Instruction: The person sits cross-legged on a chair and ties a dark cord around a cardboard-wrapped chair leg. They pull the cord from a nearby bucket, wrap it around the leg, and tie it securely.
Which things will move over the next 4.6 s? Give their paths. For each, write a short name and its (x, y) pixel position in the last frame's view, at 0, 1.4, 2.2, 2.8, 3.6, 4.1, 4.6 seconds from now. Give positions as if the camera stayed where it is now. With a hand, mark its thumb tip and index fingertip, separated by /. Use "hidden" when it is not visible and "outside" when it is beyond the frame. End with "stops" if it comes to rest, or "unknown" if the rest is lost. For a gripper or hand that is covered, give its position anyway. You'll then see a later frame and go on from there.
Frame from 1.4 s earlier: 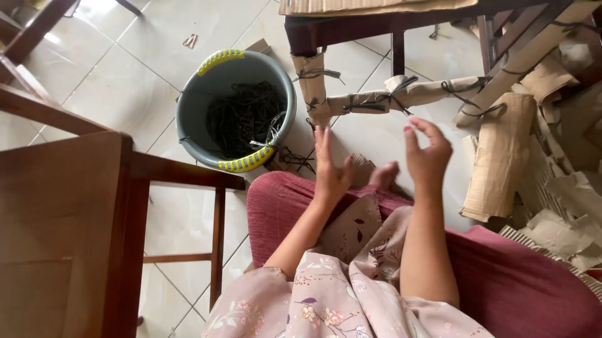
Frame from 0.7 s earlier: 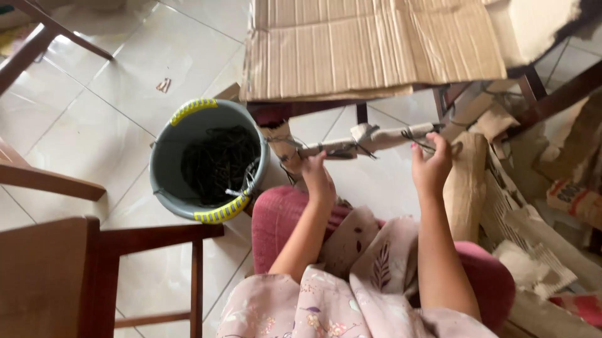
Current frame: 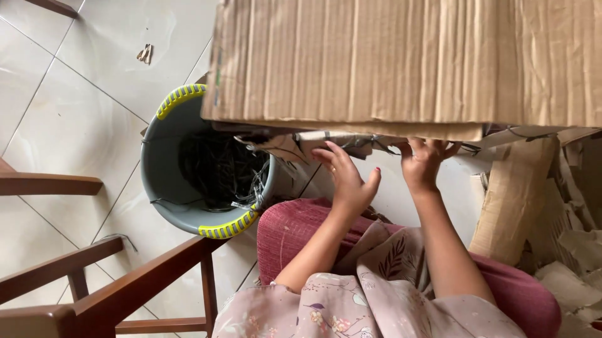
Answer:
dark chair with cardboard-wrapped legs: (404, 75) (358, 39) outside (298, 12) outside outside outside
left hand: (378, 172)/(328, 142) (350, 111)/(303, 103) (329, 112)/(321, 90) (287, 126)/(260, 116) (277, 108)/(271, 104) (245, 53)/(241, 50) (207, 11)/(207, 17)
right hand: (402, 140)/(405, 130) (450, 122)/(473, 115) (334, 109)/(345, 108) (293, 127)/(291, 96) outside outside outside

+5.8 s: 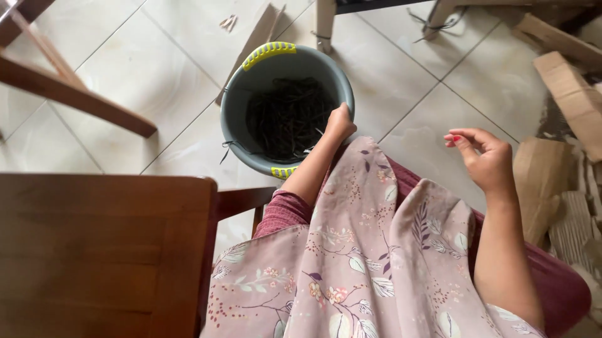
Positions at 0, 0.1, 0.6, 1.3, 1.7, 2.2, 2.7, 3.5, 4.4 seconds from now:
grey bucket with yellow handles: (287, 109) (304, 102) (399, 89) (486, 142) (489, 152) (506, 147) (502, 147) (419, 83) (385, 72)
bunch of dark cords: hidden hidden hidden hidden (457, 165) (487, 156) (528, 184) (488, 156) (522, 175)
left hand: (349, 127)/(346, 117) (363, 129)/(362, 120) (403, 154)/(416, 146) (417, 186)/(437, 185) (414, 188)/(428, 190) (456, 190)/(463, 176) (441, 181)/(451, 174) (464, 180)/(493, 162) (463, 168)/(468, 140)
right hand: (457, 136)/(451, 136) (478, 146)/(473, 144) (501, 185)/(498, 179) (528, 188)/(532, 186) (440, 189)/(435, 175) (500, 173)/(504, 172) (566, 212)/(567, 208) (505, 168)/(503, 172) (541, 169)/(538, 169)

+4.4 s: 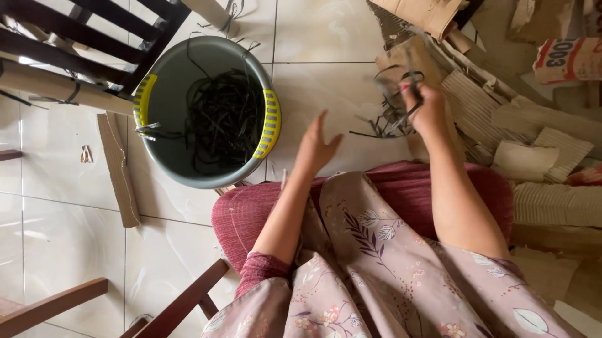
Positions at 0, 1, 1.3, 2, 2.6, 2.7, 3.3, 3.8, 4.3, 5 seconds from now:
bunch of dark cords: (395, 103) (385, 129) (387, 131) (391, 133) (391, 133) (391, 133) (391, 133) hidden hidden hidden
narrow cardboard strip: hidden hidden hidden outside (407, 59) (412, 72) (426, 98) (451, 49) hidden hidden
left hand: (342, 137)/(326, 109) (385, 159)/(394, 142) (373, 157)/(381, 134) (393, 139)/(400, 116) (390, 152)/(400, 134) (386, 157)/(396, 139) (375, 123)/(379, 107) outside outside (446, 50)/(429, 39)
right hand: (400, 91)/(399, 91) (406, 113)/(397, 95) (418, 118)/(419, 114) (405, 94)/(435, 47) (432, 108)/(433, 113) (440, 124)/(441, 131) (447, 114)/(441, 112) outside outside (413, 62)/(420, 46)

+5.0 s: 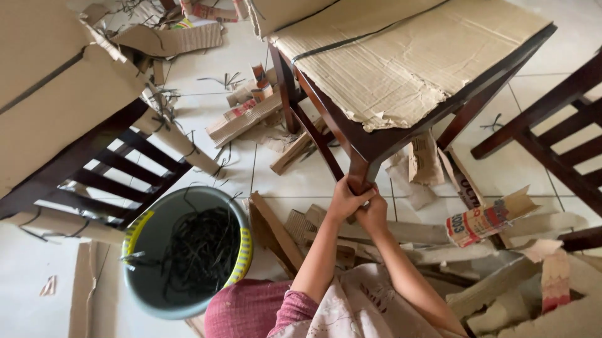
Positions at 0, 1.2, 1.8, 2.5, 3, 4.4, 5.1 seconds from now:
wooden chair with cardboard-covered seat: (395, 80) (371, 197) (355, 215) (354, 228) (342, 269) stops
curved cardboard sleeve: hidden hidden hidden (360, 287) (339, 300) (348, 288) outside
left hand: (373, 191)/(362, 184) (372, 246)/(362, 224) (369, 251)/(360, 233) (367, 256)/(353, 252) (319, 262)/(302, 239) (324, 268)/(329, 248) (327, 262)/(325, 243)
right hand: (355, 196)/(358, 187) (343, 256)/(360, 234) (370, 246)/(374, 239) (392, 253)/(392, 259) (383, 261)/(377, 272) (362, 274)/(364, 282) (373, 309)/(369, 311)

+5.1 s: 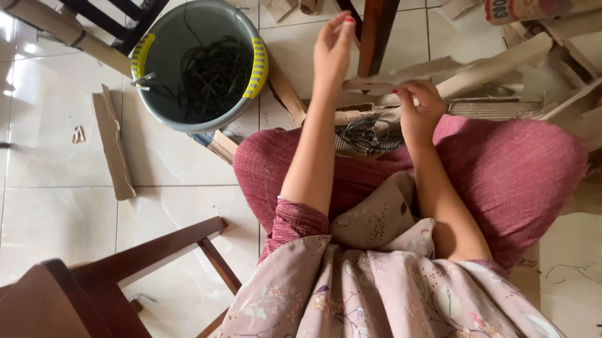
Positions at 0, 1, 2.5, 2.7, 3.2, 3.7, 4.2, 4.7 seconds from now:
curved cardboard sleeve: (395, 83) (390, 18) (384, 9) stops
single dark cord: hidden hidden (401, 54) (400, 54) (415, 33) (399, 73) (423, 39) (405, 32)
left hand: (351, 23)/(348, 12) (370, 66)/(368, 23) (400, 66)/(399, 45) (398, 63)/(397, 62) (410, 69)/(413, 36) (390, 61)/(390, 74) (367, 41)/(367, 61) (336, 9)/(348, 20)
right hand: (400, 87)/(396, 88) (398, 49)/(395, 56) (412, 46)/(409, 42) (407, 41)/(406, 39) (448, 39)/(434, 35) (404, 88)/(401, 82) (470, 43)/(465, 43) outside

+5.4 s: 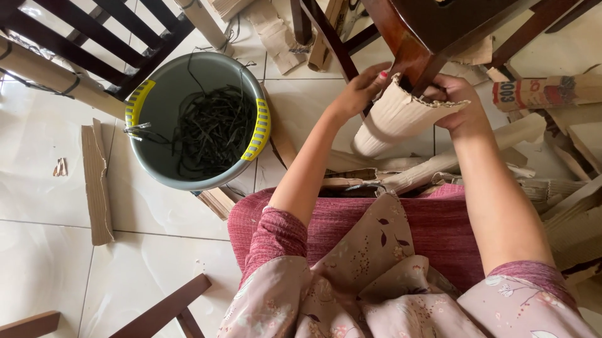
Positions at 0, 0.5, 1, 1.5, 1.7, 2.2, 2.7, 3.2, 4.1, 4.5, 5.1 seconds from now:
curved cardboard sleeve: (400, 115) (401, 120) (404, 97) stops
single dark cord: (419, 86) (376, 78) (359, 104) (406, 131) (432, 125) (411, 119) (403, 116) (402, 116) (393, 106) (390, 100) (391, 106)
left hand: (385, 77)/(391, 64) (358, 77)/(366, 87) (333, 114)/(337, 112) (406, 141)/(404, 140) (412, 126)/(426, 123) (402, 116)/(409, 95) (400, 115)/(401, 103) (404, 127)/(404, 116) (368, 90)/(378, 109) (349, 82)/(363, 94) (392, 110)/(388, 102)
right hand: (427, 75)/(437, 83) (426, 67)/(428, 84) (486, 89)/(464, 98) (412, 125)/(408, 123) (412, 120)/(407, 123) (407, 115)/(405, 122) (406, 110)/(409, 113) (412, 117)/(412, 122) (412, 137)/(416, 144) (409, 109)/(420, 114) (399, 104)/(414, 109)

